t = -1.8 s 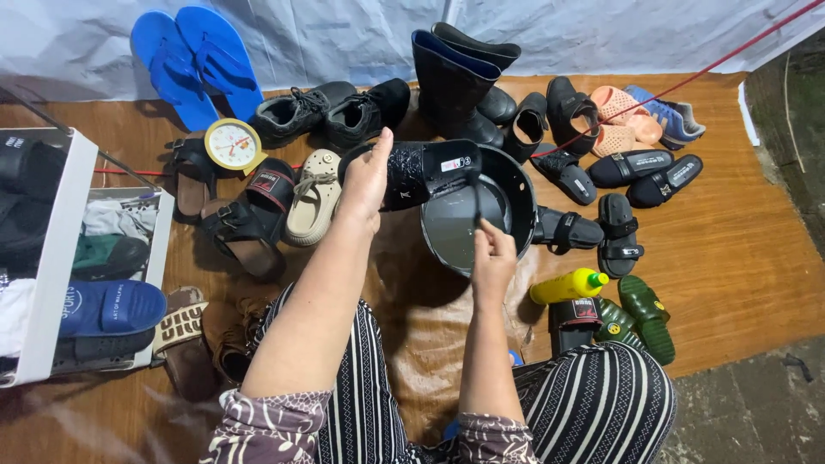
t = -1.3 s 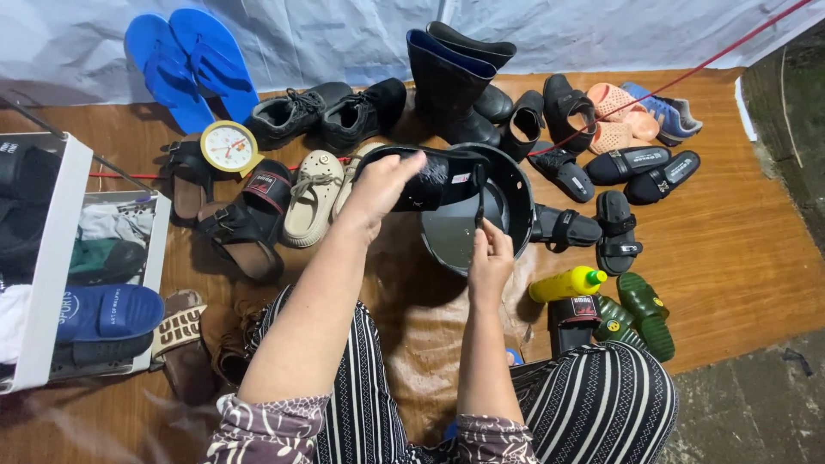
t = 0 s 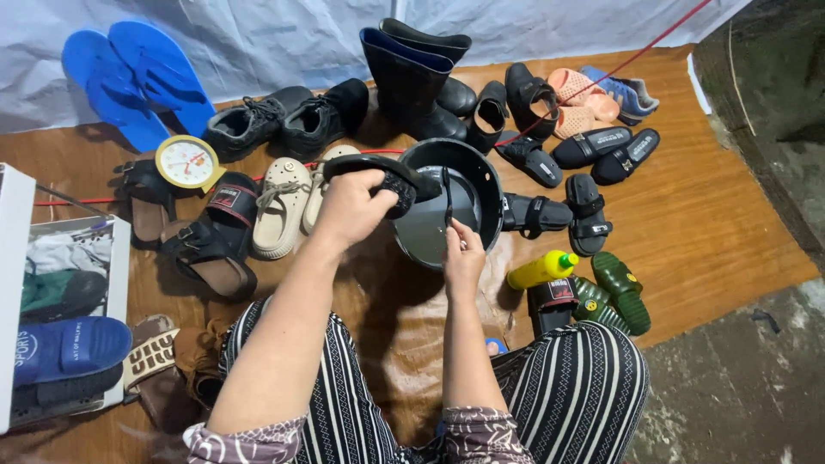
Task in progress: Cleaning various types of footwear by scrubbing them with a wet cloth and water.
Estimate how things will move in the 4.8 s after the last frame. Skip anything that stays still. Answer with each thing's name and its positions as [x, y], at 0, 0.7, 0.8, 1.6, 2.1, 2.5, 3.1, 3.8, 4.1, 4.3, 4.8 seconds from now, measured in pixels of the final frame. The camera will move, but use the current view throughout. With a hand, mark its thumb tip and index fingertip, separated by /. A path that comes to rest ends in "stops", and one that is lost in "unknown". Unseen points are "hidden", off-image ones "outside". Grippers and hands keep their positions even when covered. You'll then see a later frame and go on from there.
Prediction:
black slide sandal with textured strap: [389, 178] [374, 177] [367, 176] [364, 166] [365, 162] [375, 178] [371, 174] [366, 176] [357, 175] [356, 175] [368, 170]
small black scrubbing brush: [447, 204] [438, 231] [436, 230] [409, 191] [435, 189] [443, 187] [403, 204] [418, 207] [429, 195] [388, 213] [418, 193]
left hand: [392, 193]/[384, 203] [357, 143]/[359, 153] [350, 140]/[354, 152] [360, 164]/[356, 181] [362, 165]/[357, 183] [359, 156]/[353, 158] [343, 150]/[337, 156] [338, 151]/[341, 156] [329, 127]/[346, 144] [321, 117]/[357, 143] [353, 130]/[367, 149]
right hand: [445, 228]/[448, 216] [447, 247]/[445, 244] [442, 247]/[439, 240] [425, 223]/[420, 199] [439, 226]/[436, 206] [440, 224]/[443, 202] [425, 230]/[417, 210] [434, 234]/[430, 213] [438, 228]/[433, 206] [406, 237]/[396, 214] [426, 231]/[420, 207]

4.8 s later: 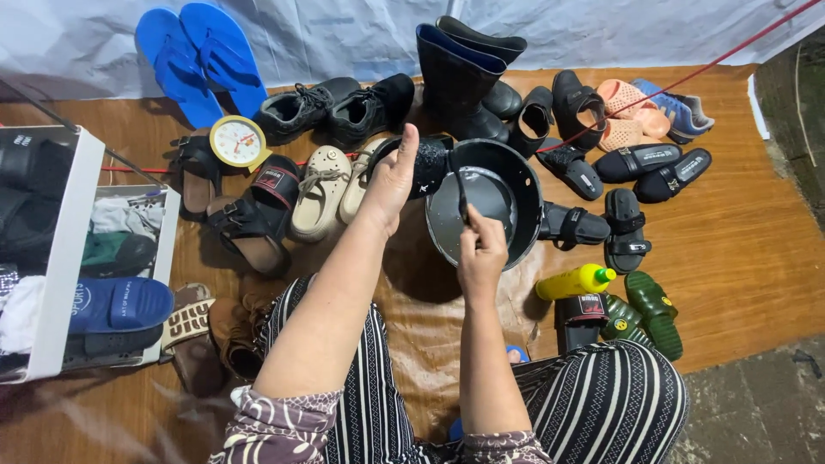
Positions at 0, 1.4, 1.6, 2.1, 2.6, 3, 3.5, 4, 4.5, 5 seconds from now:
black slide sandal with textured strap: [418, 165] [439, 150] [439, 178] [421, 169] [411, 162] [416, 164] [417, 154] [412, 165] [421, 175] [423, 157]
small black scrubbing brush: [462, 193] [460, 202] [464, 201] [436, 212] [451, 202] [458, 199] [454, 197] [453, 202] [482, 202] [487, 196]
left hand: [411, 124]/[417, 145] [433, 152]/[440, 171] [417, 124]/[433, 153] [368, 106]/[407, 140] [327, 103]/[378, 149] [325, 106]/[380, 156] [357, 99]/[388, 126] [383, 118]/[386, 144] [400, 126]/[405, 154] [438, 177]/[421, 178]
right hand: [465, 232]/[463, 207] [470, 232]/[468, 205] [466, 231]/[468, 206] [446, 235]/[445, 212] [452, 234]/[452, 211] [452, 233]/[456, 215] [458, 233]/[461, 211] [460, 234]/[460, 212] [476, 231]/[481, 210] [483, 230]/[487, 211]

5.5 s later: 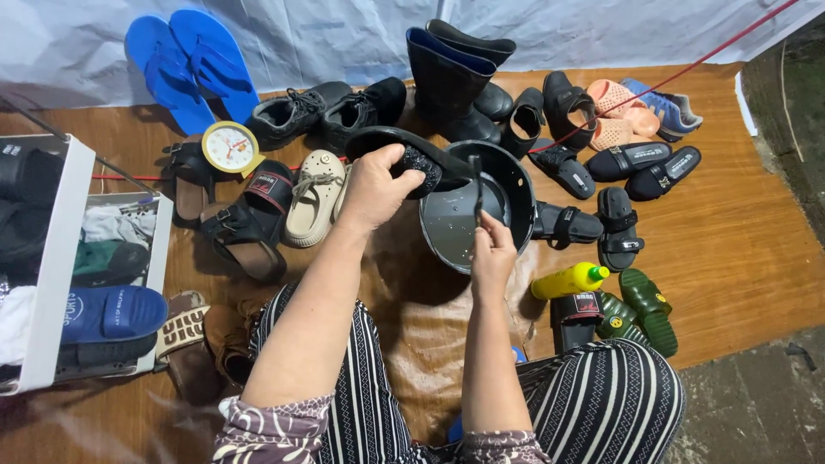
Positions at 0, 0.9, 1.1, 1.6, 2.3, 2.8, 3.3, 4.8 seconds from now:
black slide sandal with textured strap: [412, 159] [399, 174] [404, 178] [398, 176] [406, 179] [407, 183] [404, 174] [429, 176]
small black scrubbing brush: [478, 195] [484, 214] [489, 220] [446, 206] [454, 209] [435, 216] [450, 206] [469, 190]
left hand: [425, 177]/[407, 183] [404, 151]/[400, 161] [413, 150]/[395, 152] [393, 144]/[390, 149] [396, 147]/[393, 153] [402, 150]/[399, 157] [394, 141]/[391, 150] [441, 194]/[436, 195]
right hand: [474, 232]/[477, 212] [491, 246]/[487, 225] [491, 245]/[489, 230] [459, 239]/[457, 214] [457, 238]/[455, 212] [449, 239]/[444, 212] [463, 238]/[458, 215] [471, 233]/[474, 207]

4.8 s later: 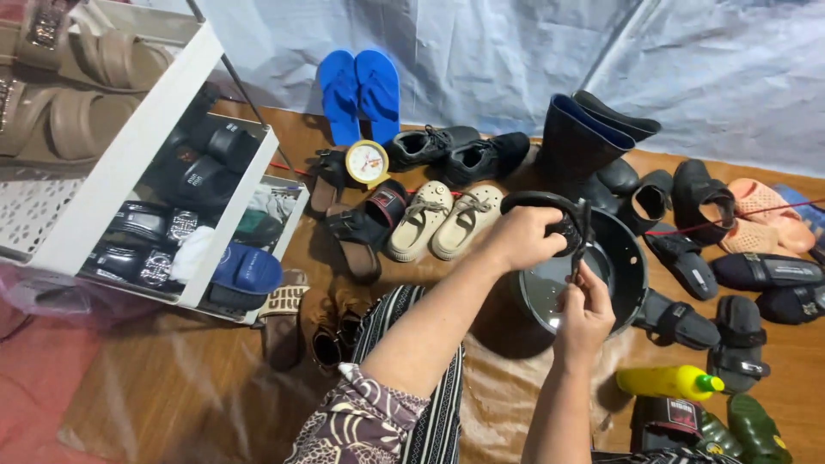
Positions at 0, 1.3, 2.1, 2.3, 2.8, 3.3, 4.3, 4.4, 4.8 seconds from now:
black slide sandal with textured strap: [549, 219] [598, 204] [569, 230] [581, 230] [615, 237] [595, 226] [540, 214] [535, 220] [529, 220]
small black scrubbing brush: [581, 242] [616, 250] [650, 251] [680, 239] [679, 240] [645, 261] [609, 251] [611, 247] [600, 268]
left hand: [557, 239]/[550, 238] [583, 224]/[579, 245] [580, 199]/[564, 201] [575, 213]/[568, 208] [588, 240]/[602, 216] [570, 251]/[598, 226] [557, 225]/[543, 215] [555, 229]/[541, 219] [551, 231]/[540, 221]
right hand: [572, 285]/[581, 260] [607, 243]/[609, 259] [670, 296]/[673, 264] [700, 277]/[698, 249] [701, 272]/[693, 250] [681, 289]/[670, 265] [641, 283]/[633, 254] [644, 277]/[635, 250] [636, 283]/[624, 265]

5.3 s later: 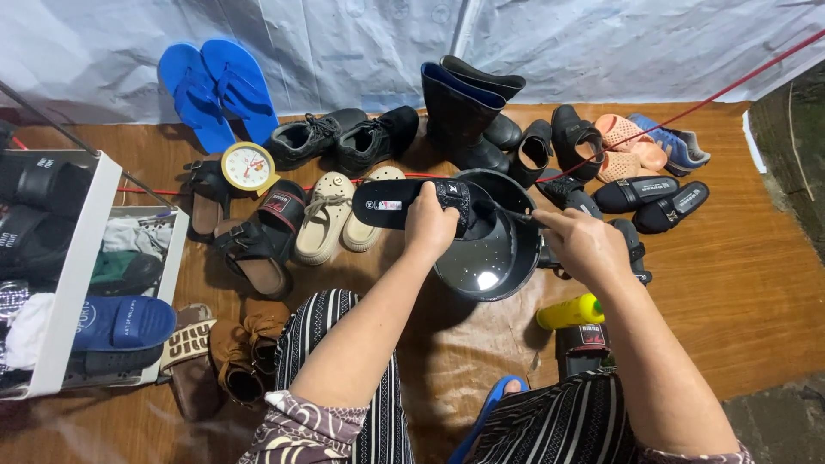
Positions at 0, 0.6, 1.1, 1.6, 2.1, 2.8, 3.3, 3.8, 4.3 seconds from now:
black slide sandal with textured strap: [428, 206] [416, 199] [419, 203] [421, 207] [426, 216] [431, 215] [426, 215] [438, 217] [448, 223]
small black scrubbing brush: [513, 213] [503, 232] [499, 268] [532, 228] [516, 215] [523, 211] [515, 228] [521, 216] [517, 226]
left hand: [448, 210]/[442, 200] [438, 203]/[427, 190] [441, 201]/[425, 191] [448, 203]/[427, 195] [464, 188]/[439, 199] [463, 178]/[445, 201] [458, 175]/[441, 200] [475, 185]/[454, 209] [482, 192]/[460, 213]
right hand: [549, 236]/[536, 217] [540, 248]/[530, 234] [517, 278]/[515, 278] [555, 244]/[553, 237] [551, 230]/[542, 222] [553, 227]/[544, 219] [553, 237]/[544, 229] [548, 229]/[541, 220] [544, 239]/[534, 228]

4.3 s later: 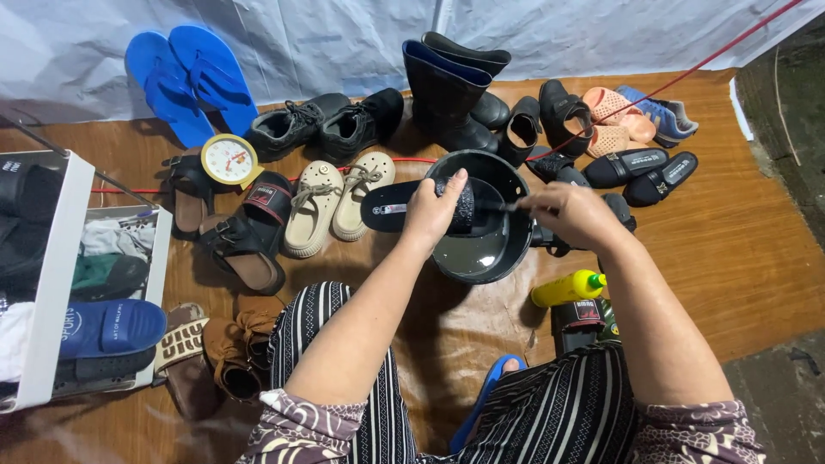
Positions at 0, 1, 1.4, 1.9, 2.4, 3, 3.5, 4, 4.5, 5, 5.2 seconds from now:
black slide sandal with textured strap: [436, 206] [446, 201] [442, 195] [448, 193] [449, 181] [442, 186] [426, 181] [475, 180] [481, 200] [483, 187] [472, 190]
small black scrubbing brush: [505, 206] [495, 192] [494, 224] [506, 207] [488, 214] [512, 197] [509, 219] [521, 162] [509, 166] [491, 173] [480, 176]
left hand: [468, 172]/[448, 196] [451, 199]/[440, 188] [442, 194]/[436, 180] [455, 196]/[448, 184] [461, 198]/[449, 181] [448, 190]/[436, 178] [437, 186]/[424, 177] [473, 208]/[480, 198] [466, 201]/[458, 188] [465, 195]/[455, 200] [465, 188]/[444, 187]
right hand: [533, 217]/[523, 207] [518, 208]/[511, 196] [519, 229]/[515, 223] [526, 217]/[521, 208] [505, 221]/[508, 214] [542, 210]/[544, 203] [545, 225]/[543, 219] [516, 206]/[519, 176] [501, 205]/[501, 210] [489, 215]/[486, 213] [481, 217]/[477, 211]

